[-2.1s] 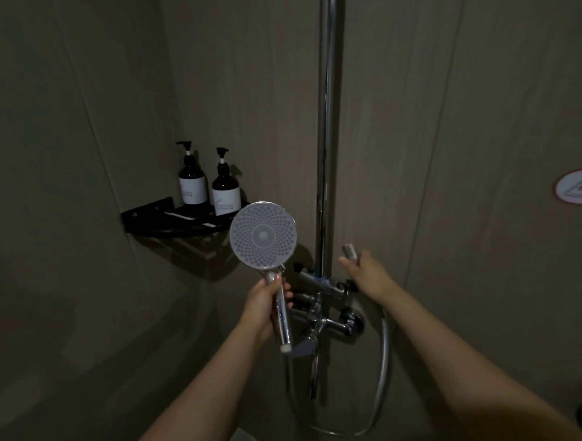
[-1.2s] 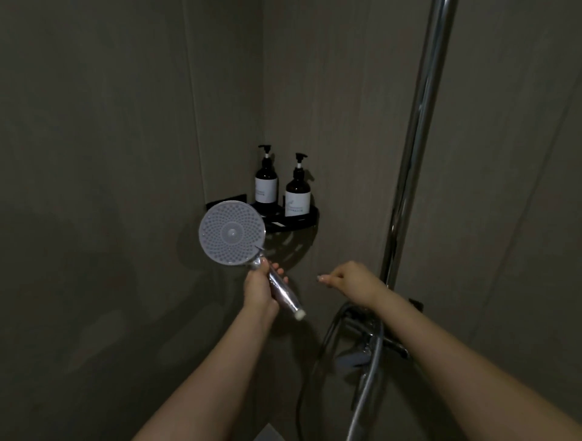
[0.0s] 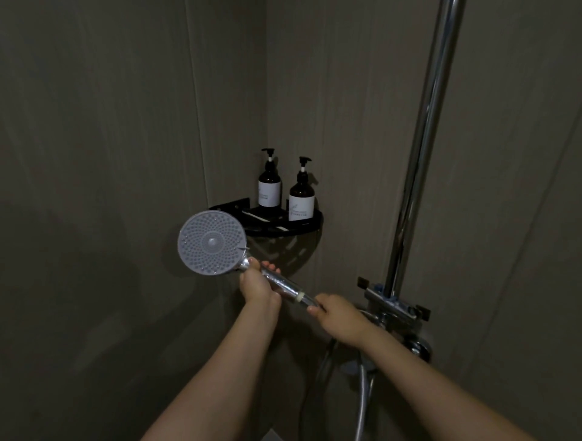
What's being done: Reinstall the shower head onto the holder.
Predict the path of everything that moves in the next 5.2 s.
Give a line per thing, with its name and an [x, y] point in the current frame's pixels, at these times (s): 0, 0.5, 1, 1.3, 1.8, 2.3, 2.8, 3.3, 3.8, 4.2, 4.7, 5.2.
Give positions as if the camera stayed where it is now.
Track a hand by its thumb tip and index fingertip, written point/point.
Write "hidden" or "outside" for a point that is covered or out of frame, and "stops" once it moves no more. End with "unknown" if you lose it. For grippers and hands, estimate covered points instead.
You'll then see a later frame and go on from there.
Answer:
chrome handheld shower head: [225, 251] [228, 252] [227, 250] [224, 256] [226, 257] [227, 267] [218, 270] [219, 271] [215, 273] [218, 279] [226, 269] [223, 273]
flexible metal shower hose: [362, 414] [367, 411] [350, 413] [354, 417] [362, 421] [347, 425] [346, 430] [340, 428] [337, 431] [344, 427] [338, 429] [330, 431]
left hand: [257, 258]/[262, 260] [259, 260]/[265, 262] [258, 260]/[263, 261] [258, 262]/[262, 264] [259, 262]/[264, 265] [260, 271]/[266, 273] [252, 272]/[257, 275] [250, 276]/[257, 279] [248, 279]/[253, 281] [251, 282]/[255, 284] stops
right hand: [306, 305]/[309, 317] [299, 301]/[309, 316] [300, 295]/[310, 316] [296, 308]/[308, 299] [300, 311]/[308, 302] [299, 317]/[307, 302] [293, 322]/[302, 306] [287, 324]/[297, 316] [287, 320]/[296, 318] [294, 303]/[293, 324] [285, 312]/[295, 329] [282, 323]/[293, 331]

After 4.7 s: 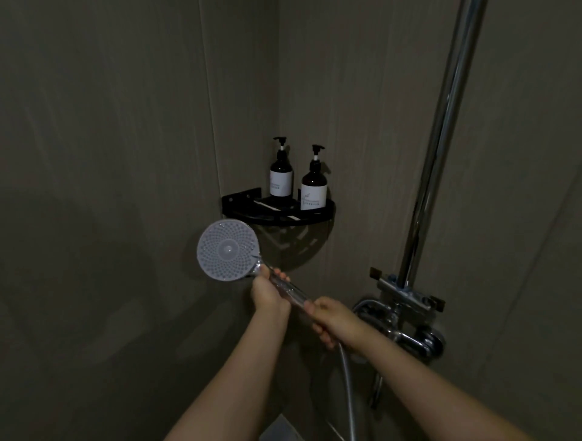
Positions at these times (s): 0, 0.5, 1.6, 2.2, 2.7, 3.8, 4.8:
chrome handheld shower head: [239, 257] [237, 261] [254, 262] [274, 254] [282, 267] [307, 308] [312, 303]
flexible metal shower hose: [351, 415] [343, 417] [350, 424] [348, 429] [330, 438] outside outside
left hand: [267, 265]/[273, 269] [265, 269]/[272, 272] [282, 275]/[287, 279] [297, 269]/[312, 279] [292, 295]/[299, 295] [309, 332]/[315, 338] [314, 327]/[321, 331]
right hand: [299, 300]/[308, 317] [295, 311]/[306, 319] [300, 333]/[309, 337] [302, 327]/[314, 324] [327, 343]/[330, 356] [387, 316]/[387, 323] [388, 319]/[374, 314]

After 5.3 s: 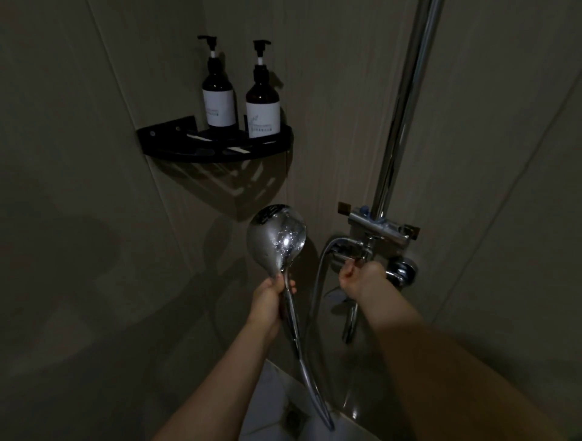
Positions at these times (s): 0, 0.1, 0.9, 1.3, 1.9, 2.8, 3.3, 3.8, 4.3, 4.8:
chrome handheld shower head: [277, 249] [276, 249] [216, 299] [205, 316] [178, 338] [188, 337] [193, 336] [194, 336] [189, 337] [183, 336]
flexible metal shower hose: [326, 419] [323, 422] [286, 405] [293, 390] [278, 392] [293, 393] [280, 386] [289, 388] [291, 387] [282, 383]
left hand: [282, 275]/[291, 277] [281, 275]/[289, 277] [231, 334]/[224, 333] [221, 350]/[222, 346] [200, 363]/[200, 362] [209, 363]/[208, 364] [211, 363]/[210, 364] [211, 365]/[209, 366] [208, 361]/[206, 366] [206, 358]/[206, 362]
right hand: [369, 263]/[358, 257] [376, 265]/[358, 267] [319, 299]/[316, 293] [325, 299]/[324, 297] [327, 296]/[324, 299] stops

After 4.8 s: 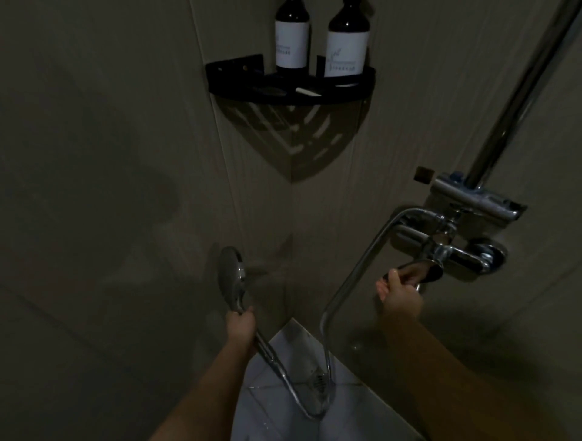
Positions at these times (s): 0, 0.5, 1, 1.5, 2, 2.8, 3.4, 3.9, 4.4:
chrome handheld shower head: [233, 287] [233, 288] [232, 284] [233, 277] [260, 231] [409, 150] outside outside outside
flexible metal shower hose: [326, 350] [334, 353] [332, 351] [324, 353] [331, 362] [388, 378] [480, 345] [471, 343] [381, 280]
left hand: [253, 312]/[252, 316] [252, 312]/[252, 317] [253, 310]/[250, 318] [252, 300]/[250, 305] [272, 268]/[278, 265] [394, 200]/[407, 206] [517, 267]/[514, 266] [500, 244]/[499, 240] [505, 233]/[505, 236]
right hand: [392, 273]/[385, 275] [392, 274]/[390, 278] [391, 273]/[385, 277] [387, 269]/[384, 276] [349, 249]/[346, 264] [420, 159]/[420, 146] outside outside outside

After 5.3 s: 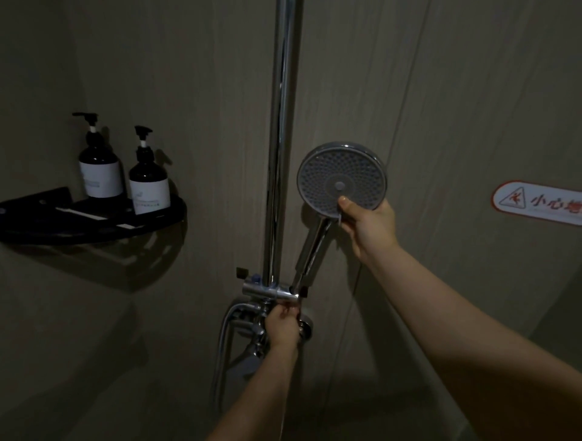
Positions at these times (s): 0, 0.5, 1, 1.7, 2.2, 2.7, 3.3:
chrome handheld shower head: [337, 195] [312, 206] [305, 213] [303, 219] stops
flexible metal shower hose: [218, 377] [221, 372] [218, 382] [222, 378] [216, 383] [217, 381] [286, 402]
left hand: [297, 309]/[299, 305] [292, 317]/[296, 317] [289, 317]/[291, 316] [297, 313]/[295, 310] [292, 310]/[294, 310] [290, 310]/[291, 315] [268, 286]/[280, 294]
right hand: [336, 200]/[350, 187] [311, 210]/[322, 192] [307, 218]/[316, 197] [306, 226]/[311, 208] [311, 230]/[317, 215] [310, 232]/[317, 216] [303, 224]/[314, 232]

